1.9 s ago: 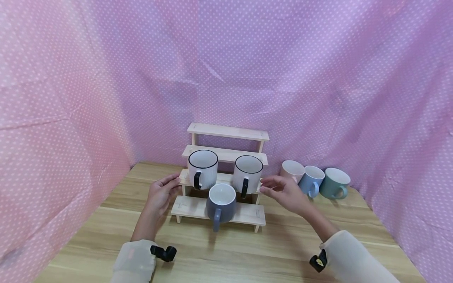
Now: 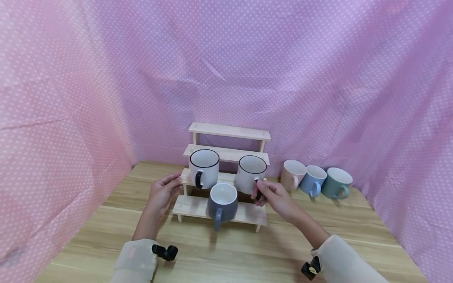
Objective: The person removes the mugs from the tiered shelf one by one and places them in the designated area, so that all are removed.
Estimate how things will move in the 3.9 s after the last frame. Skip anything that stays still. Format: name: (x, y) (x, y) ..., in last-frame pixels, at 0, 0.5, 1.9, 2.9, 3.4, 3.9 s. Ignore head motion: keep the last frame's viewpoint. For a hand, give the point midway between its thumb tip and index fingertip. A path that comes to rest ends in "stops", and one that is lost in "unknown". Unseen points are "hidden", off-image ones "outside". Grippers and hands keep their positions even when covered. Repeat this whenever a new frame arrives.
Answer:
white mug with black rim and handle: (251, 174) (254, 174) (278, 173) (326, 180) (345, 188) (355, 195)
right hand: (254, 191) (265, 188) (298, 186) (348, 198) (364, 205) (374, 212)

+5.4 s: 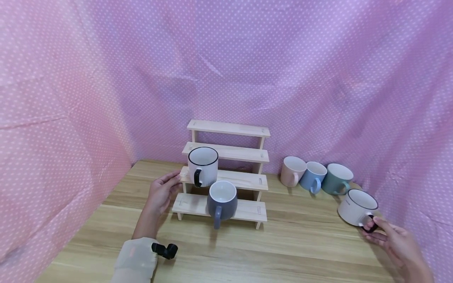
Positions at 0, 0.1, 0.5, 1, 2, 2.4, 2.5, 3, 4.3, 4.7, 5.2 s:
right hand: (374, 224) (373, 225) (375, 227) (386, 223) (340, 198) (315, 189) (310, 187) (278, 182) (207, 180) (198, 183) (196, 190)

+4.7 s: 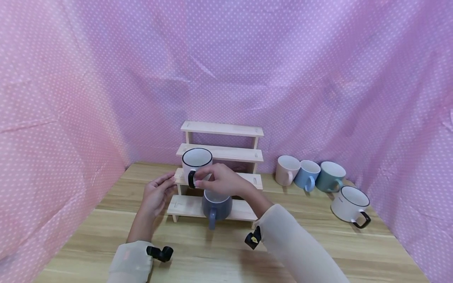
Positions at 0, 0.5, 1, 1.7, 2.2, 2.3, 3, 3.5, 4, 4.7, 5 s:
white mug with black rim and handle: (197, 167) (197, 167) (197, 167) (197, 167) (196, 167) (193, 166) (202, 156) (216, 151) (238, 148) (271, 151) (284, 158)
right hand: (191, 184) (189, 190) (187, 189) (189, 178) (192, 175) (194, 174) (209, 166) (229, 159) (252, 157) (287, 163) (301, 170)

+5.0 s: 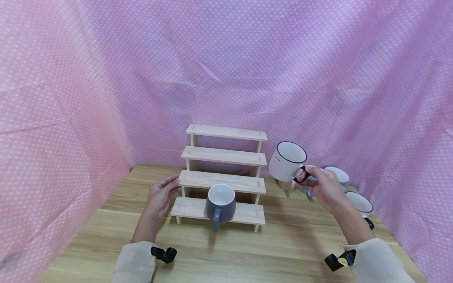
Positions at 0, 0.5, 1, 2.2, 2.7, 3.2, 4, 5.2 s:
white mug with black rim and handle: (287, 161) (311, 177) (328, 191) (328, 205) stops
right hand: (304, 173) (329, 192) (343, 205) (340, 218) (338, 218) (343, 215) (314, 200) (246, 206)

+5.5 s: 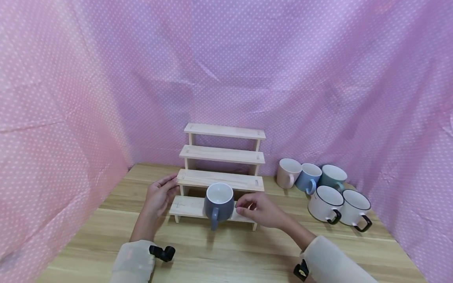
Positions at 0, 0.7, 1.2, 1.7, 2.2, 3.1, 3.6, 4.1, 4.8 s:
gray mug with white interior: (219, 202) (219, 202) (219, 202) (220, 202) (223, 202) (229, 203) (234, 194) (251, 182) (284, 181)
right hand: (234, 213) (214, 231) (214, 232) (225, 222) (237, 215) (248, 209) (254, 203) (271, 194) (304, 196)

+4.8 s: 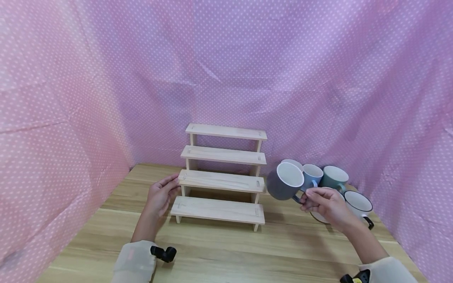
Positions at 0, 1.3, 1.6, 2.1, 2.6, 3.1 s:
gray mug with white interior: (285, 182) (294, 197) (294, 198) (296, 200) (297, 201) hidden
right hand: (305, 198) (303, 212) stops

